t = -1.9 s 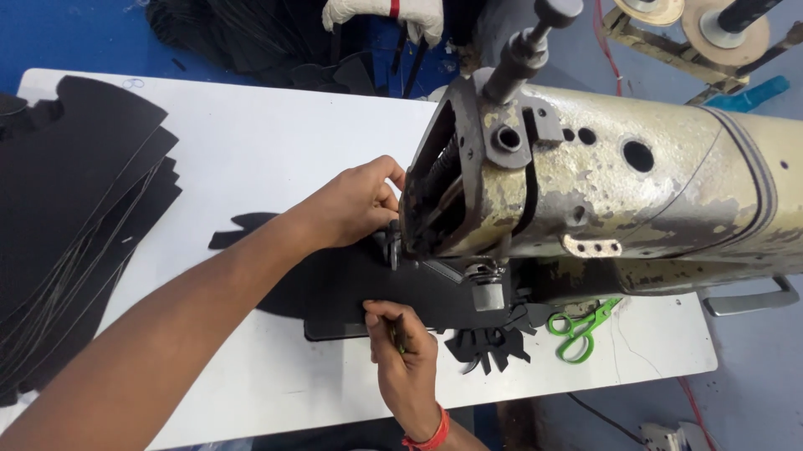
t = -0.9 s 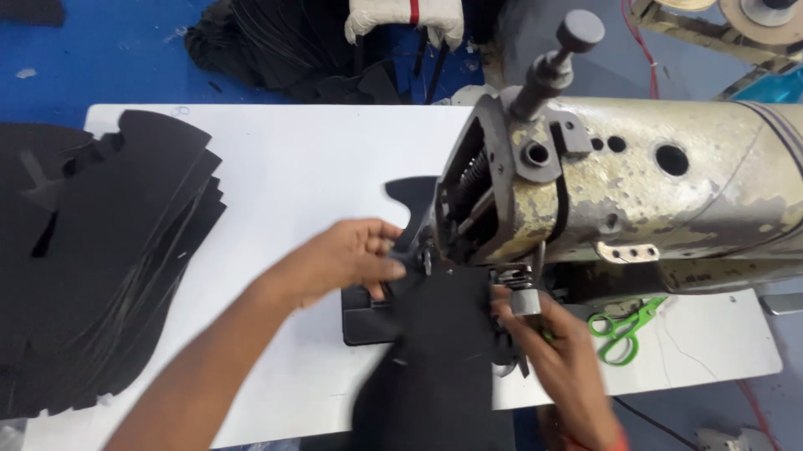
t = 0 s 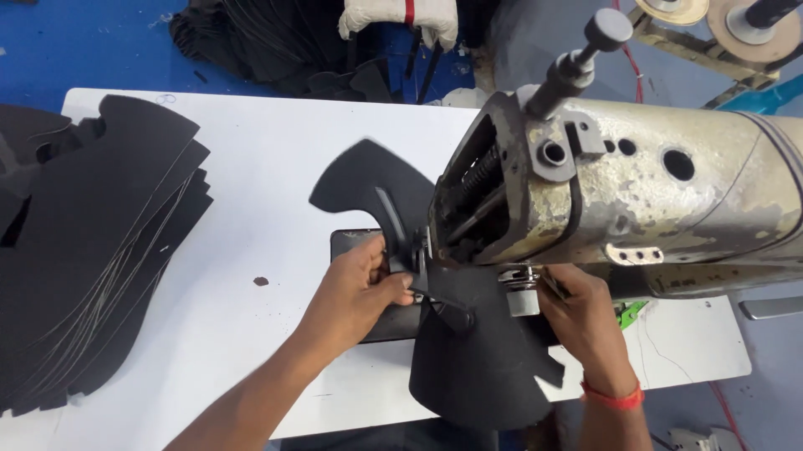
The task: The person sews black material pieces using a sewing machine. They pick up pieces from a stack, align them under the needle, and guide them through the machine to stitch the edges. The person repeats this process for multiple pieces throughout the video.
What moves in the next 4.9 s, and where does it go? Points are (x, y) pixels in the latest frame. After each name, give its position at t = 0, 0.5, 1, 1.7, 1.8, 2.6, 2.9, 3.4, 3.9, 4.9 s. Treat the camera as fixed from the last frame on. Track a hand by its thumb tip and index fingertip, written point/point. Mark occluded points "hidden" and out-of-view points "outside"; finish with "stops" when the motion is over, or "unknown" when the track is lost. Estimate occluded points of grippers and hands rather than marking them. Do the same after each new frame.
large black shoe-upper piece: (467, 294) (472, 282) (476, 282) (377, 242) (377, 242) (384, 234) (401, 200) (381, 226) stops
large black shoe-upper piece: (78, 207) (78, 207) (78, 207) (78, 207) (78, 207) (78, 207) (78, 207) (78, 207) (77, 231) (230, 403)
small thread snips: (552, 286) hidden hidden (480, 291) (462, 288) (468, 341) (516, 378) (554, 348) (593, 318) (616, 361)
left hand: (410, 276)/(393, 277) (401, 251)/(392, 259) (397, 221)/(368, 166) (387, 244)/(356, 214) (386, 245)/(355, 210) (391, 230)/(359, 187) (372, 238)/(350, 214) (148, 231)/(124, 217) (109, 193)/(69, 181) (287, 411)/(294, 389)
right hand: (539, 288)/(543, 275) (535, 261)/(529, 246) (533, 263)/(530, 244) (462, 296)/(466, 277) (444, 290)/(451, 275) (442, 329)/(445, 325) (490, 368)/(489, 364) (484, 299)/(502, 295) (557, 314)/(568, 299) (579, 346)/(586, 343)

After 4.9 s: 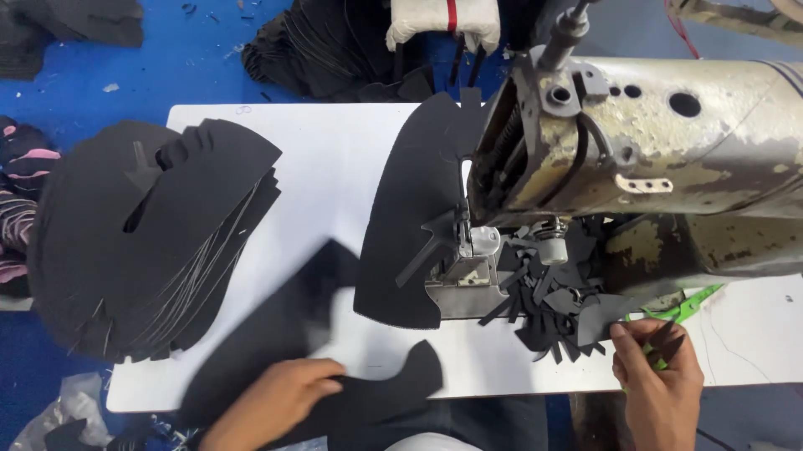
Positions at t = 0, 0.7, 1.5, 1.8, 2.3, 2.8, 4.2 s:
large black shoe-upper piece: (289, 357) (436, 375) (439, 372) (441, 373) (394, 365) (405, 347) (394, 284)
small arrow-shaped black trim piece: (609, 316) (514, 353) (497, 341) (495, 339) (450, 337) (466, 310) (446, 255)
small thread snips: (661, 346) (561, 393) (542, 382) (540, 381) (578, 368) (527, 299) hidden
left hand: (335, 384)/(341, 366) (461, 352)/(470, 317) (473, 364)/(479, 325) (480, 363)/(476, 324) (428, 330)/(439, 307) (452, 305)/(464, 284) (434, 241)/(426, 225)
right hand: (619, 331)/(628, 329) (524, 377)/(529, 351) (505, 365)/(503, 341) (502, 366)/(501, 342) (537, 335)/(542, 319) (493, 313)/(500, 294) (486, 264)/(466, 249)

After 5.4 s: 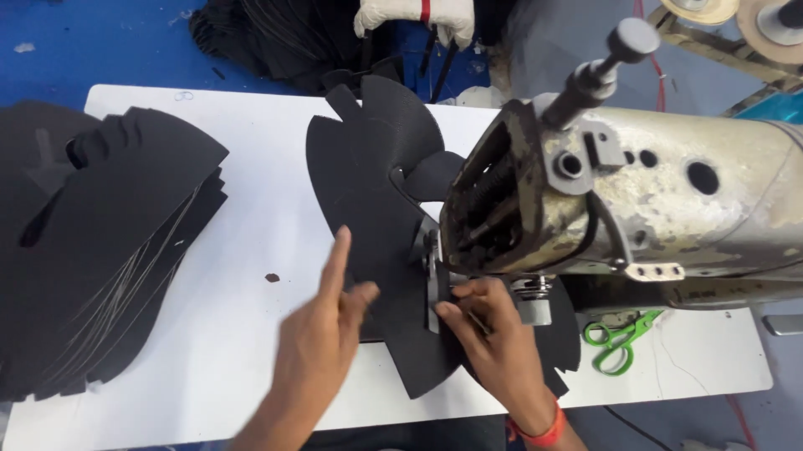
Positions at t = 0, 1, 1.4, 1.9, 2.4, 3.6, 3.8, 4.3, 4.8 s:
large black shoe-upper piece: (439, 175) (439, 175) (439, 175) (439, 175) (439, 175) (439, 175) (439, 175) (439, 175) (349, 215)
large black shoe-upper piece: (376, 232) (379, 235) (379, 225) (386, 199) (374, 179) (405, 331) (425, 326) (410, 333) (402, 346)
small arrow-shaped black trim piece: (432, 263) (430, 269) (433, 253) (434, 223) (429, 198) (416, 241) (417, 240) (425, 235) (418, 231)
small thread snips: hidden (502, 353) (506, 354) (500, 321) (503, 286) (505, 289) (511, 278) (506, 291) (503, 313)
left hand: (375, 296)/(350, 244) (434, 315)/(418, 272) (433, 306)/(420, 263) (435, 288)/(416, 232) (422, 275)/(414, 208) (387, 304)/(373, 306) (393, 315)/(381, 318) (383, 294)/(377, 293) (356, 244)/(335, 233)
right hand: (447, 305)/(465, 301) (468, 339)/(470, 316) (468, 333)/(472, 307) (465, 302)/(470, 280) (477, 277)/(475, 267) (484, 288)/(476, 271) (485, 273)/(484, 265) (474, 283)/(483, 281) (502, 313)/(496, 293)

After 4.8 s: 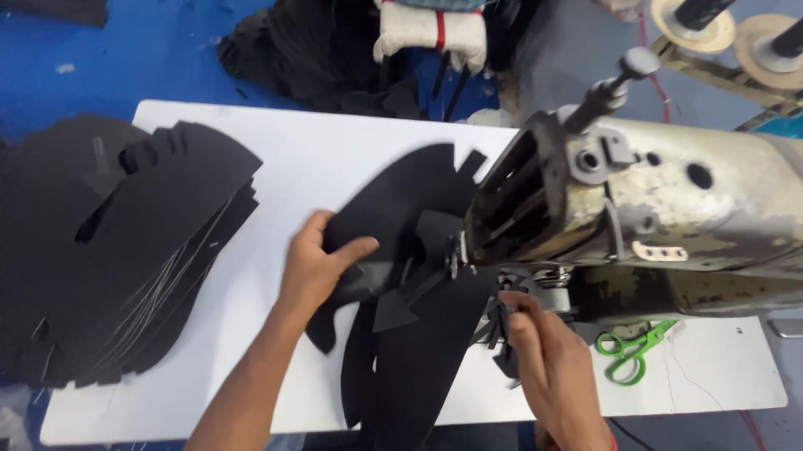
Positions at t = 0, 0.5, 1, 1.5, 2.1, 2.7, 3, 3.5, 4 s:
large black shoe-upper piece: (376, 219) (358, 191) (408, 149) hidden hidden hidden hidden hidden hidden
large black shoe-upper piece: (420, 345) (395, 335) (427, 331) (472, 349) (476, 343) (487, 336) (491, 334) (423, 356) (401, 304)
small arrow-shaped black trim piece: (435, 238) (436, 241) (419, 312) (442, 325) (446, 325) (447, 305) (448, 296) (436, 285) (466, 282)
small thread snips: (516, 316) (514, 338) (512, 361) (521, 336) (537, 337) (528, 331) (525, 328) (519, 324) (448, 348)
left hand: (379, 249)/(358, 240) (357, 266)/(312, 268) (421, 295)/(423, 279) (443, 352)/(435, 331) (437, 359)/(431, 313) (438, 325)/(431, 286) (439, 308)/(435, 268) (425, 275)/(438, 252) (435, 236)/(450, 212)
right hand: (515, 313)/(508, 296) (393, 291)/(426, 295) (473, 351)/(507, 306) (486, 338)/(487, 300) (500, 330)/(497, 302) (500, 295)/(507, 283) (500, 286)/(508, 284) (485, 316)/(486, 308) (421, 337)/(419, 326)

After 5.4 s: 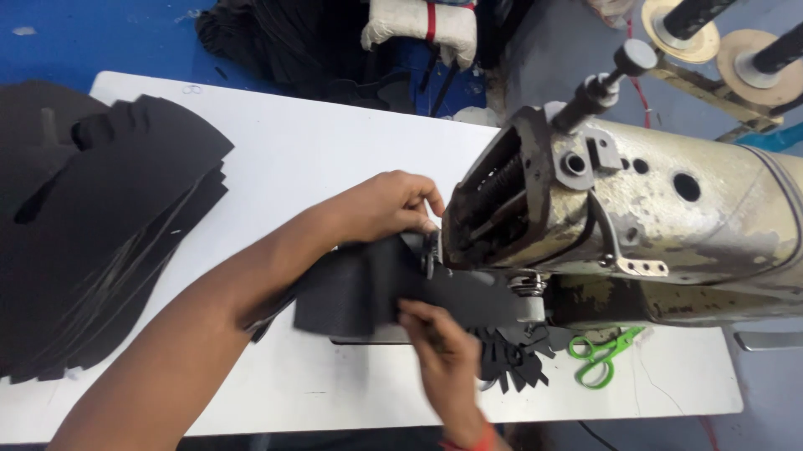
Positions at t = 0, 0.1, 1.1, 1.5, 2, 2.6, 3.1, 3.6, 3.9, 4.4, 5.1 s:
large black shoe-upper piece: (383, 286) (374, 306) (464, 303) (465, 290) (468, 281) (420, 230) (408, 232) (398, 233) (411, 221) (410, 212) (416, 233)
small arrow-shaped black trim piece: (413, 253) (411, 252) (423, 259) (413, 238) (416, 223) (412, 248) (408, 279) (396, 285) (408, 268) (417, 256) (433, 264)
small thread snips: (433, 336) (459, 340) hidden hidden hidden hidden (505, 306) (473, 306) (478, 297) hidden hidden
left hand: (429, 230)/(434, 217) (420, 236)/(425, 223) (423, 286)/(424, 283) (418, 264)/(415, 252) (416, 247)/(412, 217) (453, 190)/(429, 165) (406, 259)/(362, 253) (394, 261)/(368, 241) (407, 244)/(374, 228) (372, 242)/(344, 222) outside
right hand: (411, 322)/(409, 304) (432, 325)/(429, 308) (510, 299)/(510, 271) (540, 285)/(532, 266) (552, 262)/(539, 247) (561, 237)/(551, 220) (475, 297)/(478, 290) (440, 284)/(453, 285) (448, 284)/(459, 289) (502, 333)/(502, 324) (553, 216)/(555, 204)

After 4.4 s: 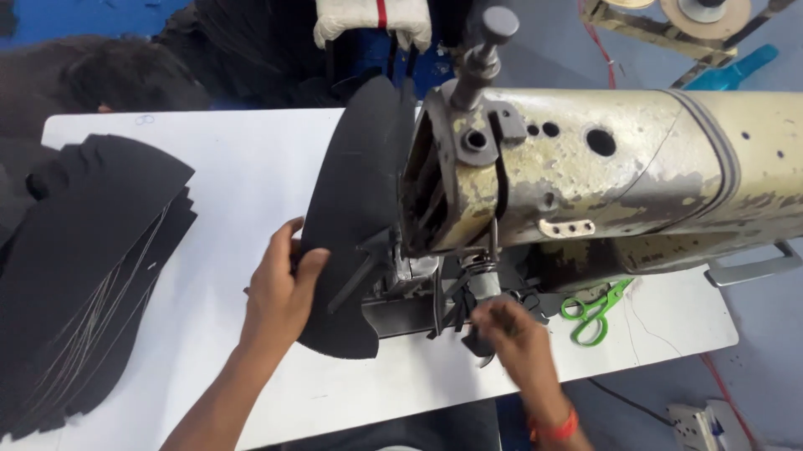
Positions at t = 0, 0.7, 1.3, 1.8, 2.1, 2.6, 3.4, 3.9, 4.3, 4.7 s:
large black shoe-upper piece: (351, 219) (362, 236) stops
large black shoe-upper piece: (69, 244) (69, 244) (66, 237) outside (56, 339) (384, 400) (377, 420) (380, 420) (385, 421) (360, 431)
small arrow-shaped black trim piece: (366, 261) (383, 265) stops
small arrow-shaped black trim piece: hidden hidden hidden (595, 326) (554, 324) (597, 362) (456, 373) (453, 373) (426, 382) (441, 404)
small thread snips: hidden hidden hidden hidden (582, 345) (643, 405) (500, 405) (493, 415) (551, 403) (525, 367)
left hand: (330, 252)/(303, 236) outside (125, 207)/(92, 203) outside (182, 401)/(176, 389) (407, 391)/(406, 354) (424, 396)/(441, 359) (438, 393)/(437, 357) (412, 385)/(416, 351) (413, 406)/(435, 373)
right hand: (484, 320)/(482, 312) (531, 195)/(532, 184) unknown

